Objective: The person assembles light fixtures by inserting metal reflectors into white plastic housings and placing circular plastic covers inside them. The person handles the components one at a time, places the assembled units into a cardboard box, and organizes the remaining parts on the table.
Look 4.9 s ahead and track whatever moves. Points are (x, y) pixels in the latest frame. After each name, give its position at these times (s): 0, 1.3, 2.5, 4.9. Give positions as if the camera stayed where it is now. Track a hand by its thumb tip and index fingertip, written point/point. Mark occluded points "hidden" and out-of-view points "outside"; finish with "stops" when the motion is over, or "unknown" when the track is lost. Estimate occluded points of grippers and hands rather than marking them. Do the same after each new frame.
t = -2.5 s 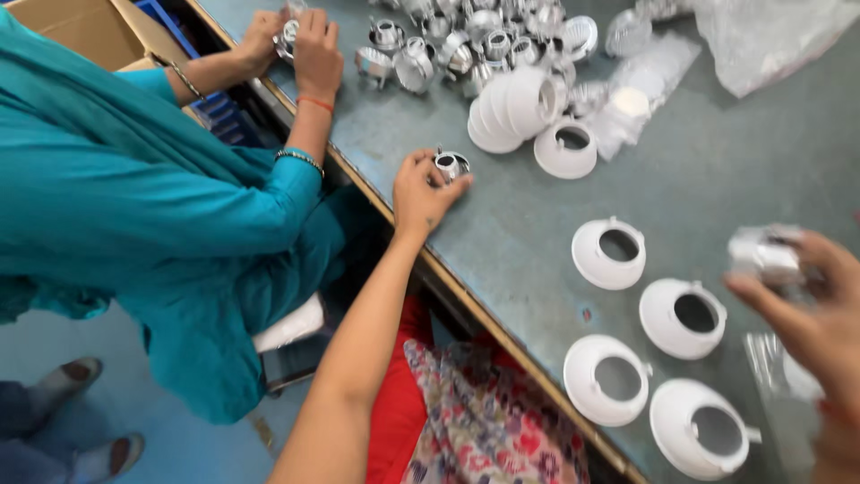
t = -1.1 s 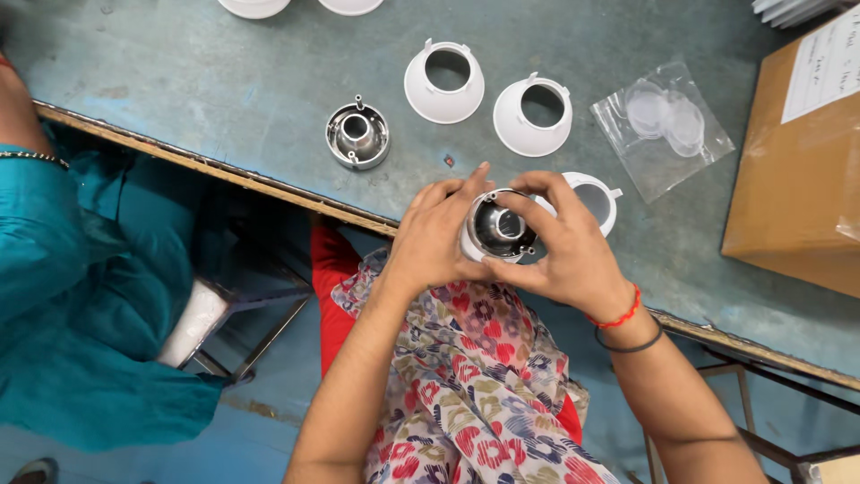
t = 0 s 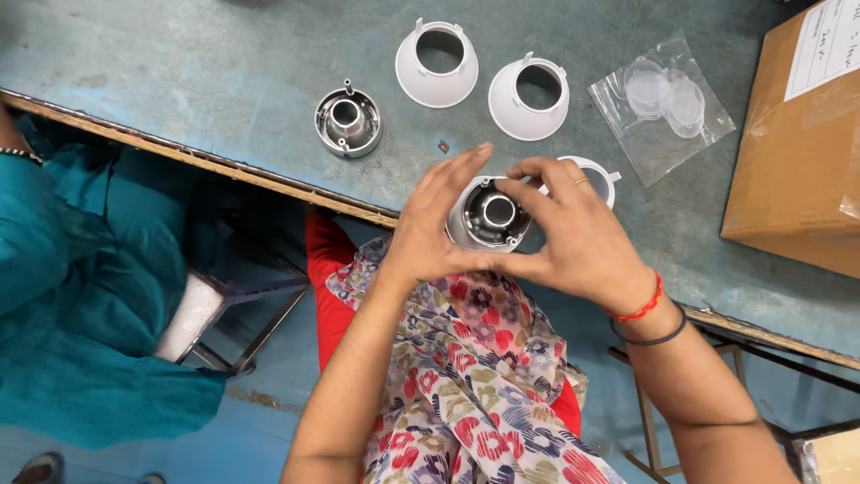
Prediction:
chrome metal reflector: (496, 215) (481, 219) outside outside
white plastic housing: (480, 219) (458, 227) outside outside
left hand: (505, 264)/(483, 152) (357, 202)/(367, 122) (401, 190)/(408, 155) (424, 194)/(427, 171)
right hand: (493, 261)/(500, 184) (439, 252)/(441, 176) outside unknown

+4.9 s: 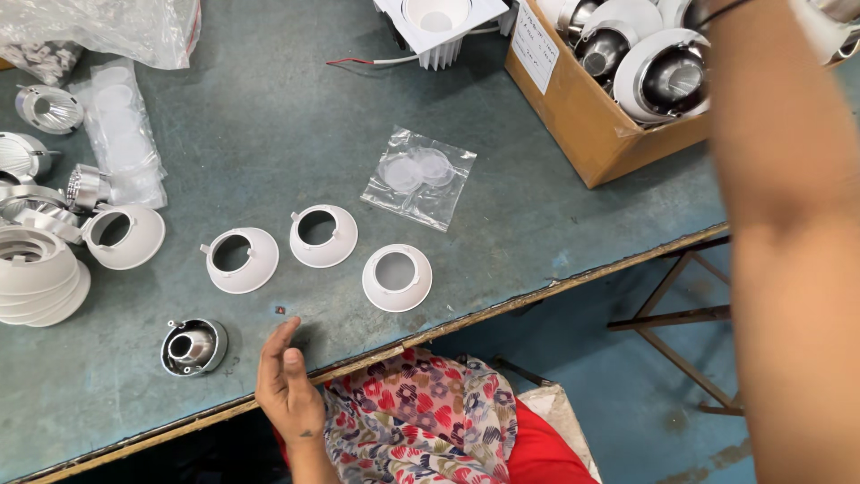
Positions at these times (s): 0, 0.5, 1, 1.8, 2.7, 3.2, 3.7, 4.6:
chrome metal reflector: (193, 347) (193, 347) (193, 347) (193, 347) (193, 347) (217, 291) (243, 311) (477, 258)
left hand: (292, 348)/(293, 325) (298, 349)/(294, 326) (328, 323)/(319, 308) (348, 313)/(331, 305) (322, 295)/(286, 295) (260, 263)/(205, 259) (312, 272)/(221, 262) (443, 302)/(368, 234)

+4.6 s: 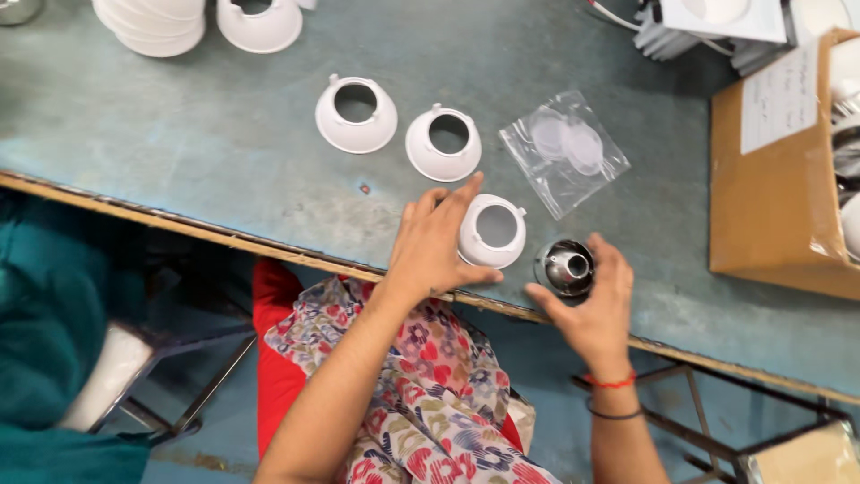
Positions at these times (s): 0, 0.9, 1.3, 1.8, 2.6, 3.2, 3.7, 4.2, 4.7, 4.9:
chrome metal reflector: (567, 268) (503, 252) (503, 250) (500, 252) (496, 245) (503, 246) (503, 246) (528, 252) hidden hidden
white plastic housing: (492, 231) (476, 257) (477, 255) (483, 251) (484, 249) (475, 254) (475, 254) (491, 242) outside outside
left hand: (495, 281)/(473, 175) (476, 301)/(491, 191) (473, 301)/(484, 184) (505, 298)/(493, 196) (508, 285)/(500, 213) (360, 190)/(397, 141) (385, 186)/(417, 162) (353, 185)/(393, 169) stops
right hand: (539, 283)/(596, 236) (514, 295)/(479, 213) (501, 306)/(478, 249) (619, 258)/(600, 144) (767, 287)/(703, 144) (541, 280)/(467, 156) (622, 199)/(561, 142) (479, 274)/(507, 214) unknown

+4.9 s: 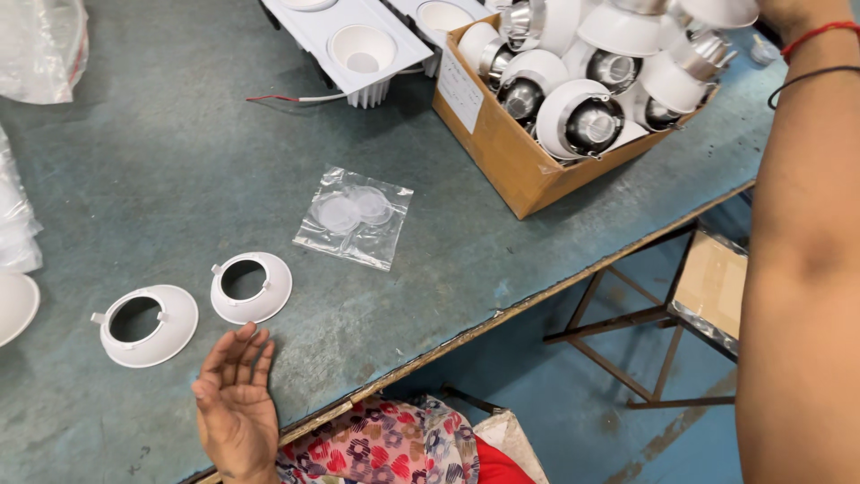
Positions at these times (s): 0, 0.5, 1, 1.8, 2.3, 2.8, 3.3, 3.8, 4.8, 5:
white plastic housing: (251, 286) (251, 286) (251, 286) (263, 279) (292, 314) (285, 317) (285, 317) (300, 293) (304, 302) (310, 299)
white plastic housing: (148, 325) (148, 325) (148, 325) (179, 292) (219, 322) (214, 322) (208, 319) stops
translucent round plastic cover: hidden hidden hidden hidden hidden hidden (390, 180) (384, 159) (311, 252) (311, 264)
left hand: (192, 387)/(232, 335) (187, 391)/(229, 339) (223, 365)/(251, 323) (233, 300)/(185, 297) (251, 327)/(210, 338) (233, 323)/(195, 326) (208, 319)/(180, 330) (349, 306)/(314, 297) (342, 311)/(257, 285) (351, 314)/(272, 280)
right hand: (691, 81)/(737, 64) (668, 114)/(696, 101) unknown

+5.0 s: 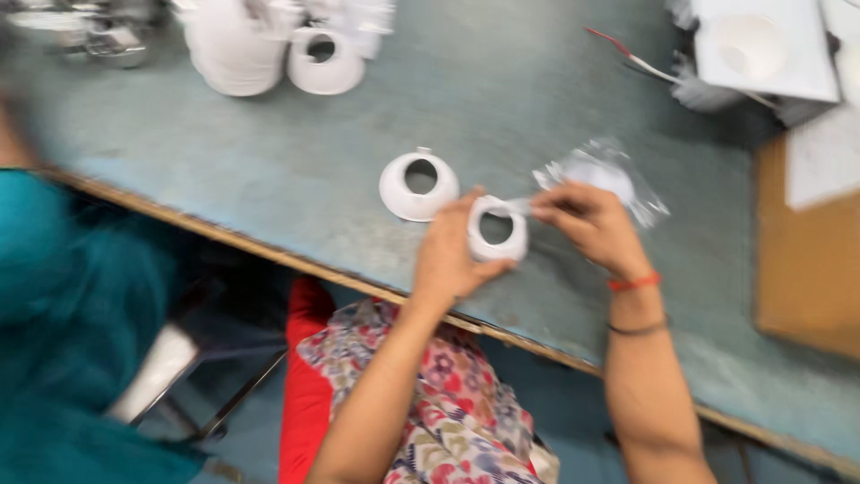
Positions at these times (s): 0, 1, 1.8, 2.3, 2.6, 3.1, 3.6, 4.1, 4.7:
white plastic housing: (497, 231) (503, 235) (503, 235) (503, 236) (503, 237) (501, 239) (500, 239) (502, 241) (520, 192)
translucent round plastic cover: (512, 204) (518, 222) (504, 229) (504, 229) (506, 230) (509, 233) (507, 233) (505, 233) (528, 182)
left hand: (512, 268)/(483, 194) (515, 271)/(490, 194) (518, 272)/(493, 190) (518, 272)/(493, 191) (516, 268)/(492, 191) (492, 233)/(480, 200) (493, 234)/(488, 208) (508, 261)/(505, 230) (469, 199)/(428, 151)
right hand: (547, 216)/(543, 209) (549, 216)/(542, 209) (531, 219)/(529, 217) (527, 223)/(529, 222) (528, 219)/(539, 215) (530, 228)/(533, 217) (532, 229)/(541, 222) (524, 230)/(532, 226) (591, 195)/(624, 171)

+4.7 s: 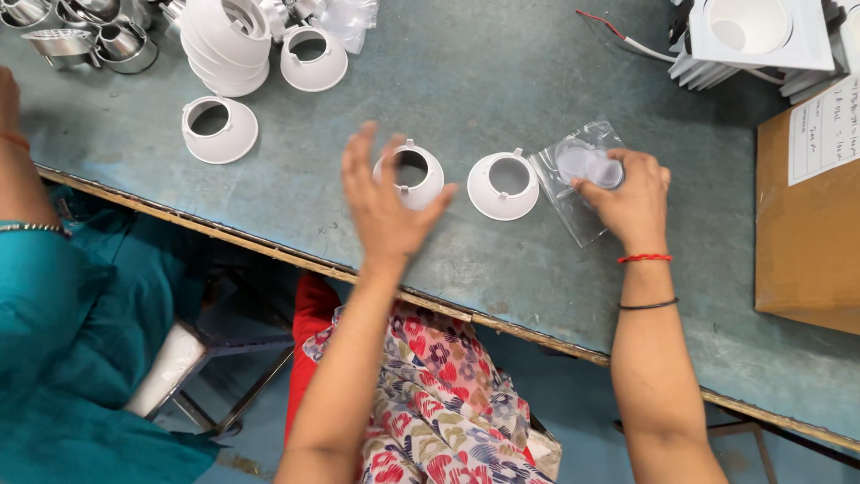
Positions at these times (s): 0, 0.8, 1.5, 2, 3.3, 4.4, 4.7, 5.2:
white plastic housing: (410, 176) (483, 249) (481, 248) (481, 248) (481, 246) (482, 249) (484, 248) (421, 212)
translucent round plastic cover: (603, 171) (588, 171) (481, 241) (481, 241) (481, 241) (484, 242) (486, 243) (419, 203)
left hand: (452, 190)/(408, 145) (501, 285)/(474, 206) (490, 293)/(467, 196) (491, 292)/(468, 196) (490, 291)/(469, 195) (487, 291)/(477, 214) (489, 289)/(483, 228) (429, 253)/(412, 200)
right hand: (581, 183)/(614, 158) (611, 169)/(606, 164) (517, 252)/(504, 244) (517, 250)/(506, 239) (515, 247)/(500, 234) (516, 241)/(515, 215) (509, 243)/(521, 231) (485, 151)/(497, 152)

